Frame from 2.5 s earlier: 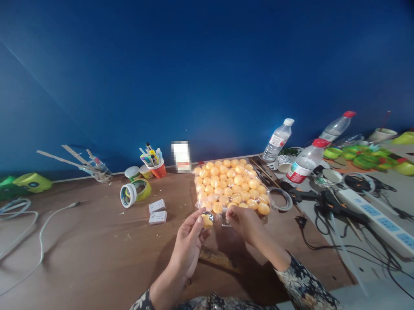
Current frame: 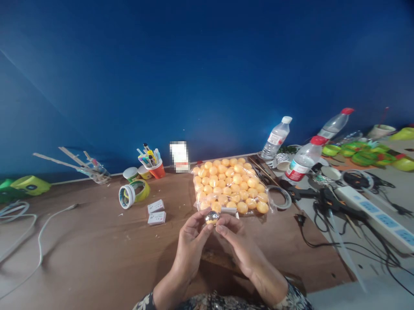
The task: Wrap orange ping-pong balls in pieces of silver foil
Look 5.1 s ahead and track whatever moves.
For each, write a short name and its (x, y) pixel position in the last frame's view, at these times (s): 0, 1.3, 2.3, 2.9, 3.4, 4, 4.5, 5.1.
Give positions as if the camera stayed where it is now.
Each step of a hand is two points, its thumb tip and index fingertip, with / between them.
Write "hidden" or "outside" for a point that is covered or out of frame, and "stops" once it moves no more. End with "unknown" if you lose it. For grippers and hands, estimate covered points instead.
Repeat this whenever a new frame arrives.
left hand: (213, 223)/(209, 211) (214, 225)/(209, 212) (215, 226)/(214, 216) stops

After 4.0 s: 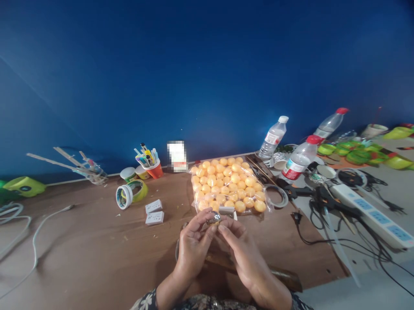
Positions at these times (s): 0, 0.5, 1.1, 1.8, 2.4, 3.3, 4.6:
right hand: (219, 226)/(218, 232) (219, 227)/(220, 234) (217, 228)/(219, 233) (219, 228)/(219, 231) (220, 227)/(222, 235) (221, 227)/(224, 233) (216, 232)/(215, 219)

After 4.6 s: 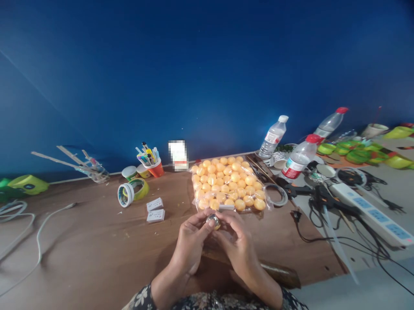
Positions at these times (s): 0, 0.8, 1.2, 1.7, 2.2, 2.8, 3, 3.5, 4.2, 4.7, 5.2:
orange ping-pong ball partly covered in silver: (214, 223) (208, 221) (200, 222) (198, 222) (201, 221) (204, 222) (208, 220) (209, 218) (212, 217) stops
left hand: (215, 220)/(214, 211) (204, 220)/(205, 209) (196, 216)/(200, 210) (195, 216)/(198, 212) (197, 215)/(202, 211) (202, 219)/(204, 210) (206, 222)/(206, 209) (209, 224)/(206, 210) stops
right hand: (216, 229)/(215, 216) (219, 222)/(217, 211) (230, 218)/(228, 222) (228, 217)/(226, 222) (228, 217)/(225, 220) (222, 221)/(224, 224) (216, 221)/(220, 224) (216, 220)/(218, 224) (216, 221)/(218, 228) stops

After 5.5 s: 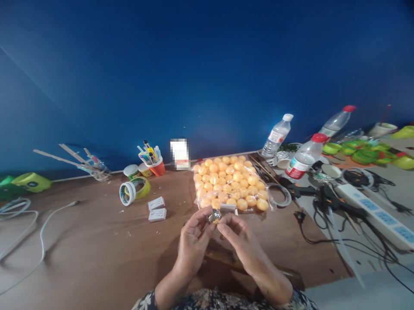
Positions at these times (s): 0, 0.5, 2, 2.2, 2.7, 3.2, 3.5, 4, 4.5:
orange ping-pong ball partly covered in silver: (215, 218) (215, 218) (220, 219) (220, 220) (215, 219) (216, 225) (204, 225) (202, 225) (207, 220)
left hand: (214, 224)/(210, 210) (214, 225)/(212, 213) (217, 228)/(218, 216) (218, 229)/(219, 216) (214, 221)/(212, 211) (213, 221)/(216, 217) (200, 213)/(206, 220) (196, 211)/(206, 213) (203, 217)/(206, 212)
right hand: (218, 222)/(221, 230) (219, 225)/(222, 232) (222, 225)/(224, 232) (223, 225)/(230, 229) (218, 226)/(219, 214) (217, 229)/(219, 224) (233, 209)/(234, 216) (233, 216)/(231, 222) (230, 217)/(228, 219)

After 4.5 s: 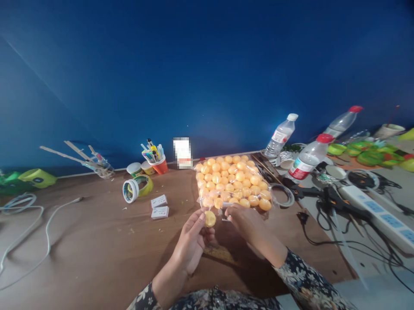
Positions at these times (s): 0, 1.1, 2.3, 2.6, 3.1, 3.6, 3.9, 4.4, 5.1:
orange ping-pong ball partly covered in silver: (210, 219) (214, 218) (216, 217) (217, 217) (218, 218) stops
left hand: (206, 215)/(208, 211) (208, 217)/(209, 209) (214, 219)/(211, 209) (215, 220)/(212, 207) (216, 222)/(213, 209) stops
right hand: (232, 216)/(230, 218) (224, 218)/(225, 218) (225, 221)/(226, 224) (226, 222)/(226, 226) (223, 224)/(224, 228) (223, 226)/(225, 229) (223, 225)/(225, 229) (223, 226)/(225, 229) (224, 226)/(226, 232)

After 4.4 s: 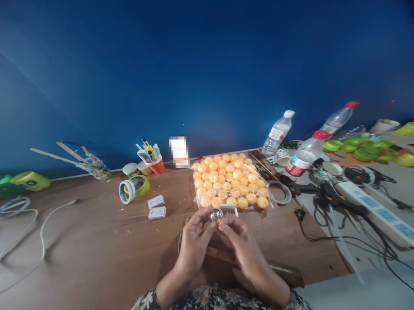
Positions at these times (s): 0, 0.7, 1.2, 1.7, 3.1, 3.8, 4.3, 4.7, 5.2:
orange ping-pong ball partly covered in silver: (217, 217) (218, 217) (218, 217) (219, 219) (215, 221) (203, 222) stops
left hand: (215, 222)/(212, 210) (216, 223)/(213, 208) (218, 223)/(214, 208) (218, 225)/(215, 209) (214, 223)/(212, 211) (197, 215)/(203, 209) stops
right hand: (220, 225)/(222, 229) (220, 225)/(223, 231) (221, 225)/(223, 230) (221, 226)/(224, 232) (226, 219)/(226, 216) (230, 215)/(228, 221) (233, 207)/(232, 212) (233, 219)/(229, 222) (234, 216)/(231, 218)

